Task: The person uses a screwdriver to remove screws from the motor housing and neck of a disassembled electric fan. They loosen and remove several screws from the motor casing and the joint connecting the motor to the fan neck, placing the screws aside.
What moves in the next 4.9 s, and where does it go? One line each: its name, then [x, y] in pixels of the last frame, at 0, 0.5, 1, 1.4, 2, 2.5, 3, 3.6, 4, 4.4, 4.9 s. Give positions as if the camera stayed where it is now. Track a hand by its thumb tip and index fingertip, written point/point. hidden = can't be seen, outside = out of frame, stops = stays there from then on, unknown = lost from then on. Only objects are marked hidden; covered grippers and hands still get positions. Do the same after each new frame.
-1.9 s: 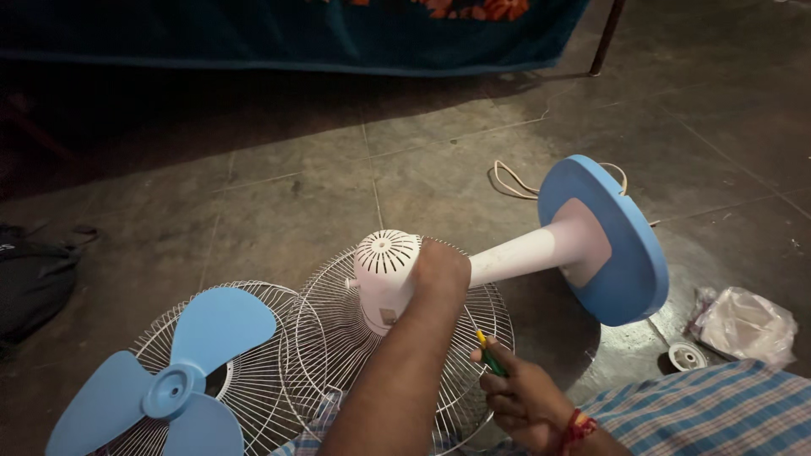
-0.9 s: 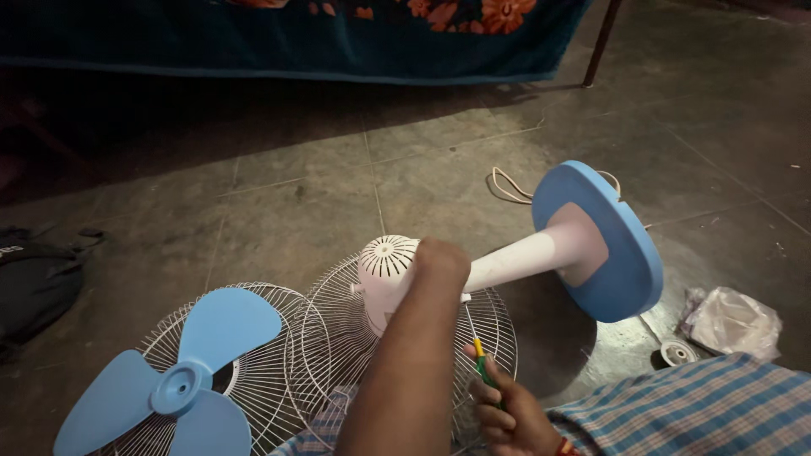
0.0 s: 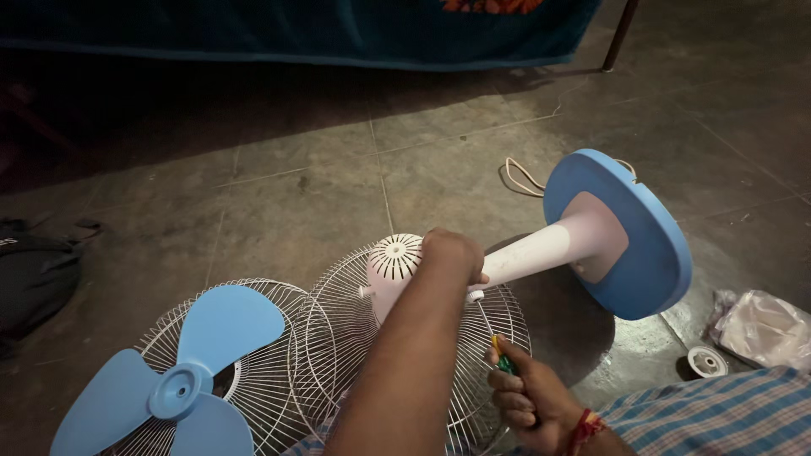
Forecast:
green and yellow screwdriver: [498, 347] [498, 344] [504, 347] [505, 325] [504, 339] [517, 346] [512, 333] [506, 337] [512, 333] [510, 342] [494, 326]
left hand: [485, 285]/[464, 269] [482, 287]/[464, 271] [491, 275]/[483, 263] [511, 313]/[492, 320] [496, 313]/[505, 312] [509, 323]/[512, 333] [518, 320]/[512, 331] [505, 320]/[514, 325] [513, 322]/[515, 331] [506, 320]/[518, 327] [499, 315]/[503, 321]
right hand: [505, 340]/[497, 358] [502, 339]/[496, 371] [511, 349]/[504, 361] [514, 341]/[506, 346] [510, 356]/[496, 370] [538, 342]/[517, 359] [511, 349]/[516, 350] [523, 343]/[507, 367] [518, 358]/[526, 347] [533, 346]/[508, 364] [507, 346]/[505, 351]

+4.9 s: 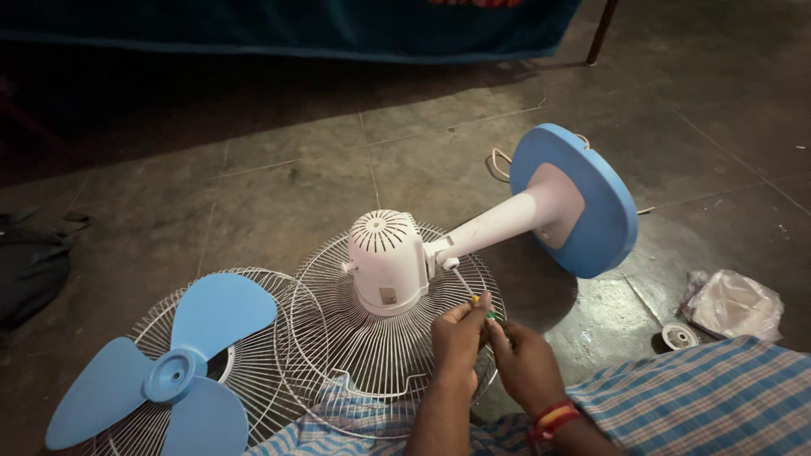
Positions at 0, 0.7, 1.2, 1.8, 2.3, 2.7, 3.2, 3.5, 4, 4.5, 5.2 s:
green and yellow screwdriver: [483, 309] [493, 322] [502, 337] [499, 340] [512, 345] [500, 337] [500, 337] [496, 332] [494, 325] stops
white fan body with blue base: [484, 229] [506, 225] [516, 242] [513, 245] [511, 244] [509, 249] [506, 248] [507, 253] [501, 245] stops
left hand: [487, 298]/[491, 305] [495, 271]/[468, 233] [500, 277]/[481, 250] [502, 279]/[479, 253] [527, 261]/[500, 239] [491, 295]/[502, 296] [460, 277]/[458, 256] [447, 277]/[445, 270] [451, 259]/[451, 255] stops
right hand: [495, 328]/[493, 334] [511, 323]/[496, 338] [516, 335]/[499, 355] [512, 336]/[504, 373] [518, 331]/[508, 360] [515, 338]/[496, 349] [515, 322]/[498, 346] [513, 330]/[494, 343] [493, 330]/[490, 349] [493, 330]/[505, 331] [491, 327]/[498, 324]

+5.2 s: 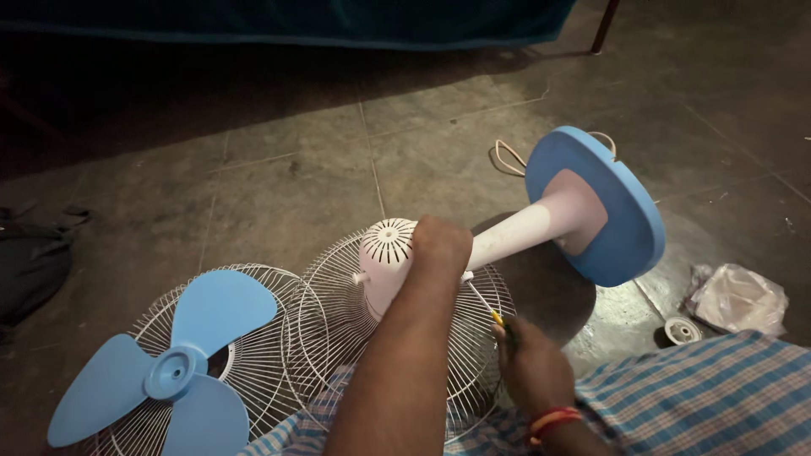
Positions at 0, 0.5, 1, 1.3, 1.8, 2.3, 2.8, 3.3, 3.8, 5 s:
green and yellow screwdriver: [501, 322] [498, 317] [509, 322] [501, 327] [501, 323] [500, 325] [497, 317] [494, 322] [505, 314] [501, 351]
white fan body with blue base: [502, 238] [506, 239] [505, 239] [507, 242] [504, 239] [505, 238] [503, 237] [505, 234] [507, 232] [517, 261]
right hand: [497, 326]/[504, 322] [502, 313]/[497, 344] [502, 335]/[511, 324] [503, 323]/[490, 341] [501, 327]/[505, 329] [485, 327]/[495, 326] [496, 315]/[488, 334] [499, 313]/[485, 333] [497, 318]/[497, 323] [505, 342]/[490, 346]

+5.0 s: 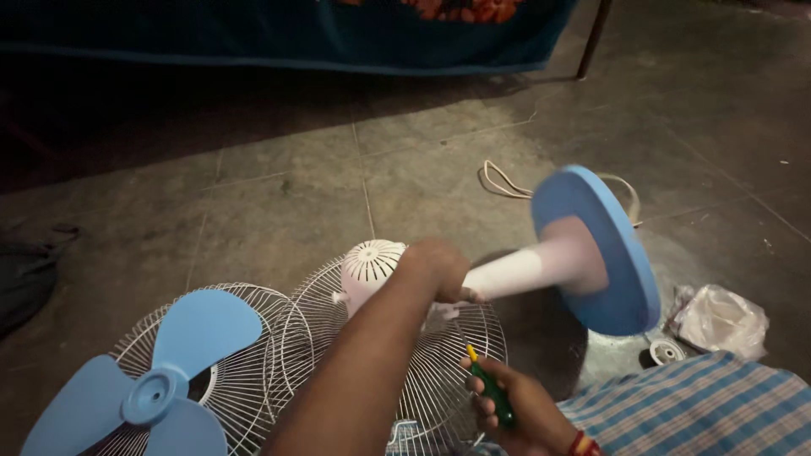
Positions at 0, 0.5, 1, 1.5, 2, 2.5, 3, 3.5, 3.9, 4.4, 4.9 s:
green and yellow screwdriver: [479, 369] [472, 355] [488, 359] [489, 359] [493, 354] [473, 360] [474, 353] [482, 366] [474, 357] [491, 354] [473, 377]
white fan body with blue base: [494, 277] [492, 259] [496, 272] [499, 270] [498, 269] [496, 269] [495, 271] [499, 271] [493, 272] stops
left hand: [478, 304]/[453, 283] [478, 290]/[462, 257] [476, 313]/[460, 286] [485, 316]/[462, 288] [484, 314]/[464, 285] [480, 311]/[461, 279] [481, 311]/[459, 280] [483, 310]/[463, 281] [486, 312]/[461, 274] [481, 331]/[469, 342] [465, 343]/[464, 351]
right hand: [482, 359]/[468, 363] [475, 368]/[469, 362] [488, 376]/[484, 365] [484, 372]/[485, 357] [489, 374]/[493, 348] [480, 354]/[462, 368] [478, 349]/[467, 375] [478, 356]/[461, 362] [469, 360]/[475, 348] [476, 365]/[479, 360] [475, 363]/[471, 364]

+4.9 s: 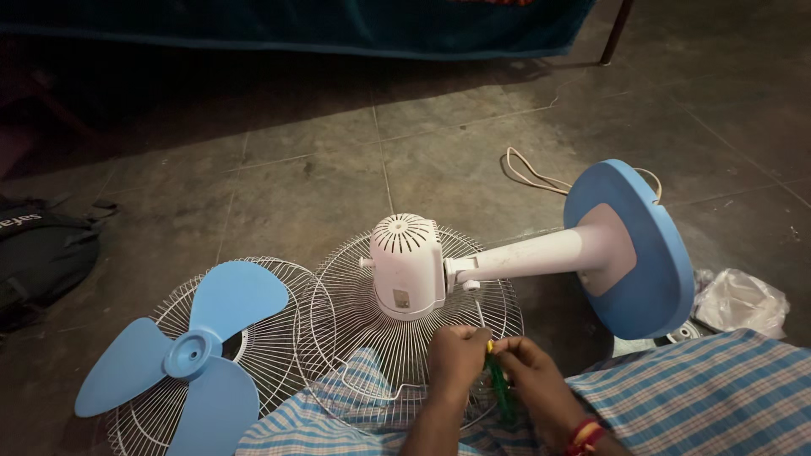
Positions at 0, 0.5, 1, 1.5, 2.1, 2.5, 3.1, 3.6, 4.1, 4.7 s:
right hand: [496, 348]/[492, 349] [495, 351]/[491, 350] [497, 349]/[492, 349] [502, 344]/[492, 352] [490, 354]/[500, 356] [502, 350]/[480, 372] [497, 352]/[482, 371] [490, 356]/[493, 370] [500, 351]/[478, 369] [503, 349]/[486, 365]

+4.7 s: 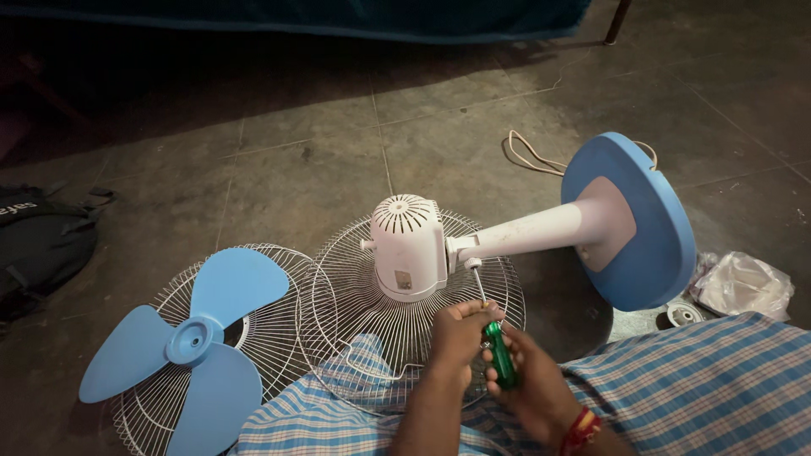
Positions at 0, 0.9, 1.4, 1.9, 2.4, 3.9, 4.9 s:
green and yellow screwdriver: [493, 331] [500, 328] [502, 322] [498, 327] [500, 321] [492, 316] [539, 293]
left hand: [498, 308]/[498, 311] [503, 311]/[500, 311] [506, 309]/[502, 316] [495, 311]/[503, 307] [496, 304]/[495, 304] [461, 239]/[458, 242] [468, 246]/[469, 244]
right hand: [505, 331]/[489, 347] [512, 328]/[497, 344] [501, 337]/[496, 349] [515, 324]/[501, 333] [503, 332]/[507, 336] [484, 315]/[489, 328] [512, 296]/[514, 301]

